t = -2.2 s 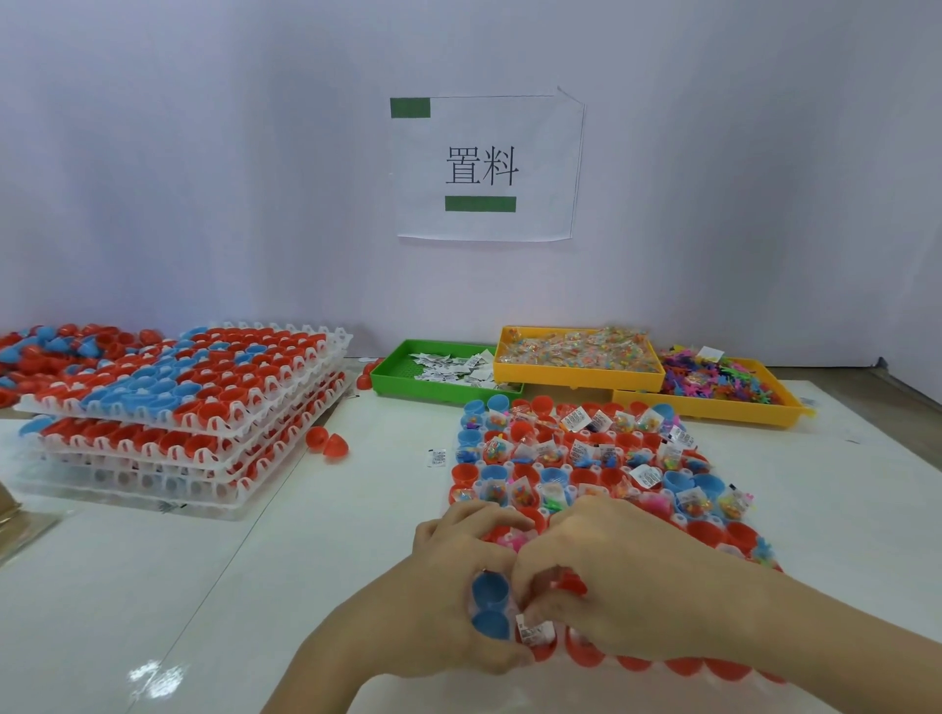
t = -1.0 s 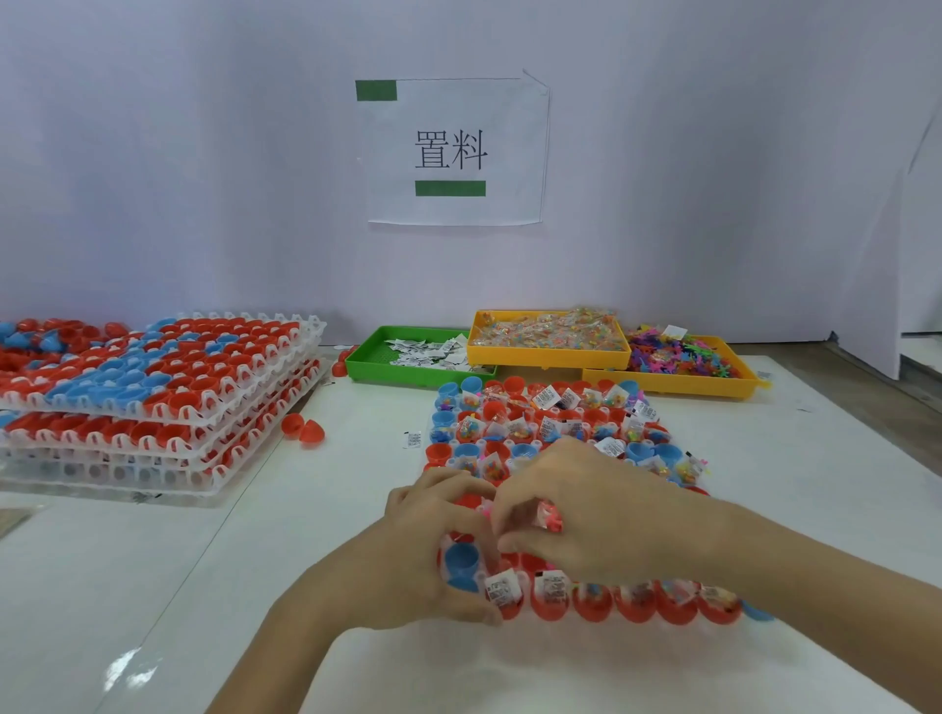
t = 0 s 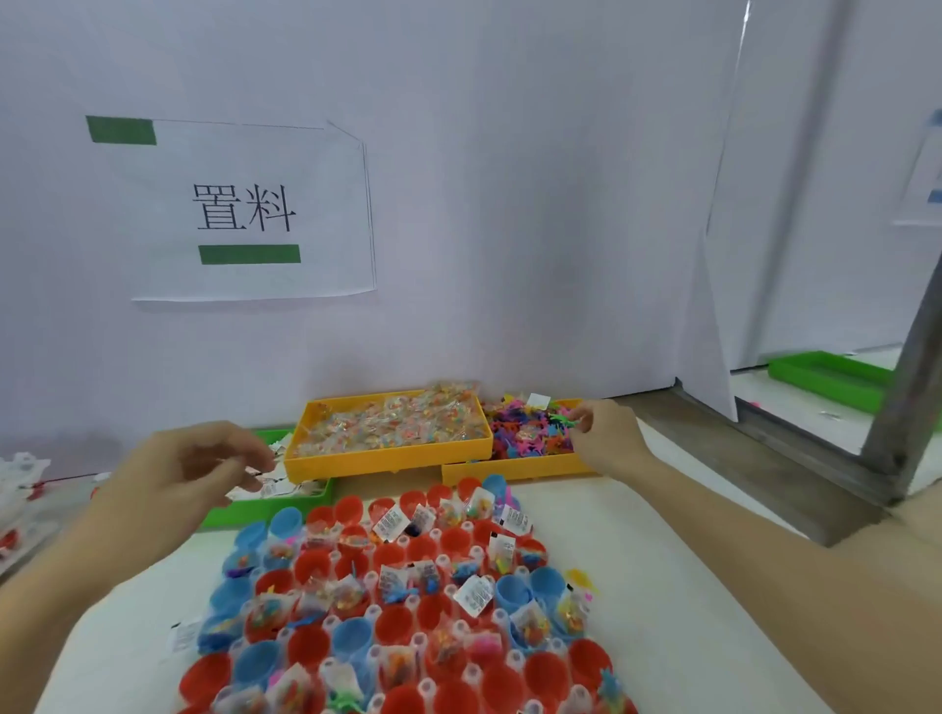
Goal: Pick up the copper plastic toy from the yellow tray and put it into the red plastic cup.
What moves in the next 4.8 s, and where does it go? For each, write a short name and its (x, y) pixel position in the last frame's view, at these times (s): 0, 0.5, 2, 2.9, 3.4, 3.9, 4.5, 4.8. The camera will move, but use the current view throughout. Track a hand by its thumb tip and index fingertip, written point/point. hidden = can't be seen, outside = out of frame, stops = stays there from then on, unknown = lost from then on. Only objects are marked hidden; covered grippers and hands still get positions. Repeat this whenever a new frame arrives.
pink plastic toy: hidden hidden (504, 414) (471, 383) (469, 384) (466, 388) (488, 382) (488, 386)
small clear bag of colorful pieces: hidden hidden hidden (456, 395) (468, 388) (467, 394) (497, 395) (496, 397)
left hand: (235, 465)/(273, 461) (223, 462)/(248, 466) (394, 409)/(403, 414) (446, 385)/(451, 387) (472, 382)/(474, 380) (468, 382)/(477, 388) (258, 433)/(271, 423) (235, 478)/(263, 479)
right hand: (572, 431)/(570, 417) (558, 424)/(562, 422) (513, 411)/(503, 407) (482, 381)/(480, 377) (476, 379)/(477, 376) (475, 381)/(468, 384) (499, 379)/(495, 379) (499, 380)/(495, 381)

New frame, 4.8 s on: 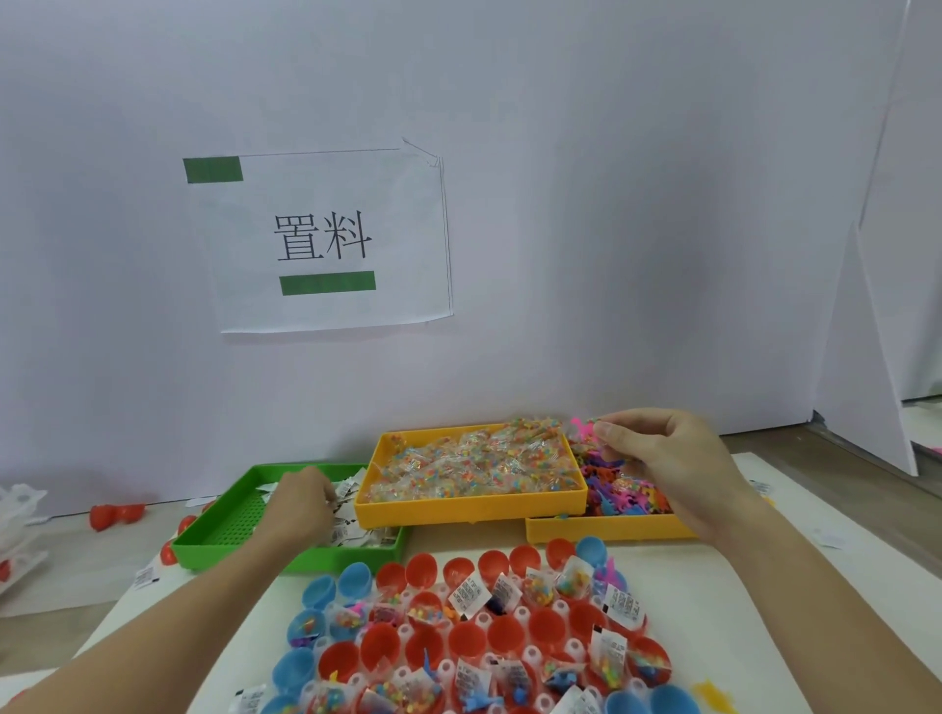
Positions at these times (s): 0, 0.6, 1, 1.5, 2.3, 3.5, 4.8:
pink plastic toy: (583, 430) (581, 430) (581, 429) (534, 560) hidden hidden (568, 610)
small clear bag of colorful pieces: (593, 445) (597, 447) (591, 446) (540, 575) hidden (550, 601) (560, 618)
small white printed packet: hidden (336, 463) (383, 453) (493, 563) (533, 617) (551, 560) (550, 569)
left hand: (309, 515)/(336, 517) (339, 461)/(335, 464) (378, 440)/(382, 443) (494, 542)/(495, 535) (537, 588)/(534, 593) (547, 575)/(552, 549) (543, 579)/(551, 550)
right hand: (597, 424)/(592, 425) (593, 424)/(588, 426) (592, 424)/(587, 426) (539, 544)/(532, 552) (551, 594)/(528, 584) (561, 576)/(550, 540) (578, 580)/(555, 546)

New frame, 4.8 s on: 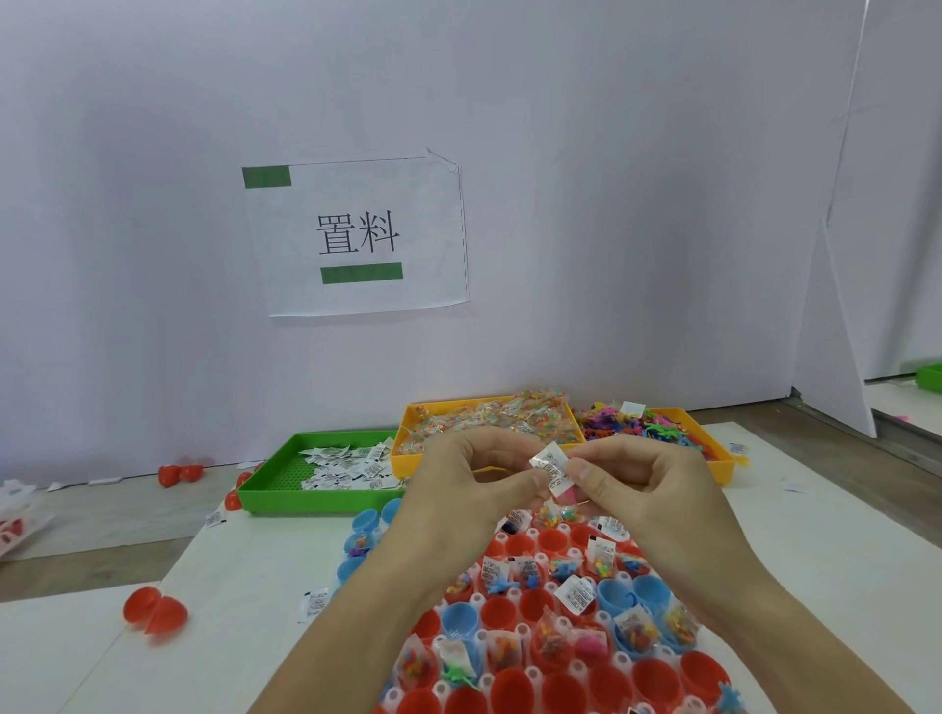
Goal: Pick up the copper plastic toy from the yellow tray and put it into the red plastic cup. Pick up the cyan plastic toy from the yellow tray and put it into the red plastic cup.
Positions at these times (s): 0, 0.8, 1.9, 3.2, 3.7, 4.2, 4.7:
pink plastic toy: (567, 493) (571, 480) (574, 472) hidden hidden hidden hidden
small white printed packet: (553, 467) (551, 484) (561, 488) (444, 520) outside outside hidden
left hand: (548, 476)/(555, 456) (549, 475)/(555, 463) (559, 482)/(563, 474) (431, 524)/(433, 525) (333, 697)/(333, 706) outside unknown
right hand: (573, 467)/(557, 452) (570, 460)/(562, 458) (574, 455)/(568, 452) (448, 500)/(446, 505) (324, 689)/(323, 665) outside unknown

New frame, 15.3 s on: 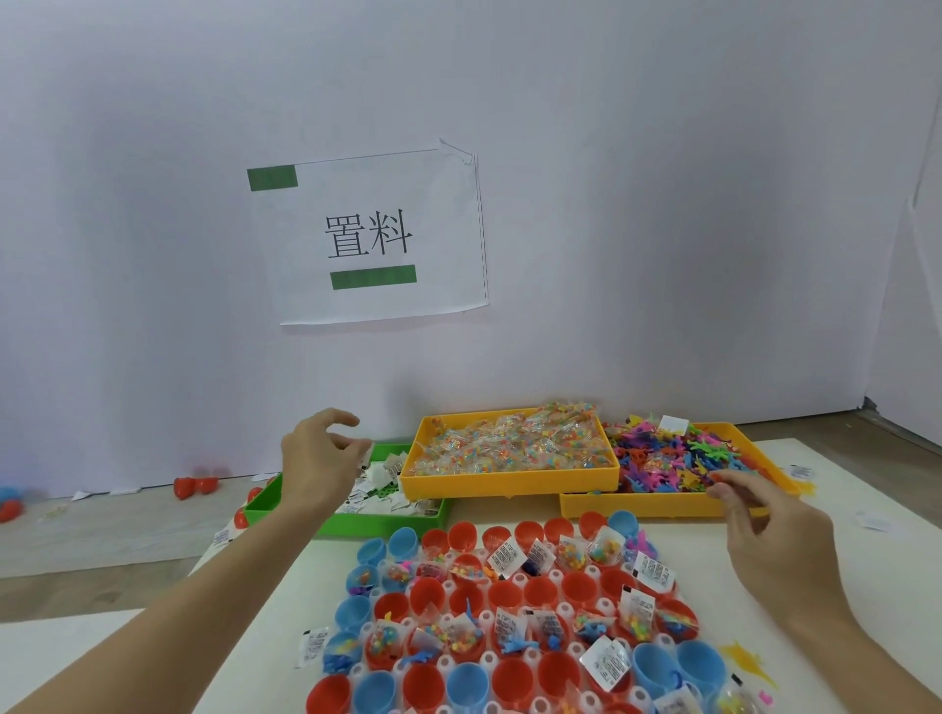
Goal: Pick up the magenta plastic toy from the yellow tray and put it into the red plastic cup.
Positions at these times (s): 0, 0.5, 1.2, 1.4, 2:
small reddish plastic toy: (714, 480) (619, 415) hidden hidden hidden
small white printed packet: (361, 458) (482, 436) (506, 464) (508, 473) (601, 410)
left hand: (367, 438)/(360, 420) (489, 419)/(493, 415) (512, 445)/(509, 446) (523, 450)/(507, 453) (526, 387)/(533, 397)
right hand: (716, 492)/(716, 471) (621, 416)/(607, 410) (502, 441)/(486, 441) (505, 446)/(489, 444) (605, 396)/(599, 393)

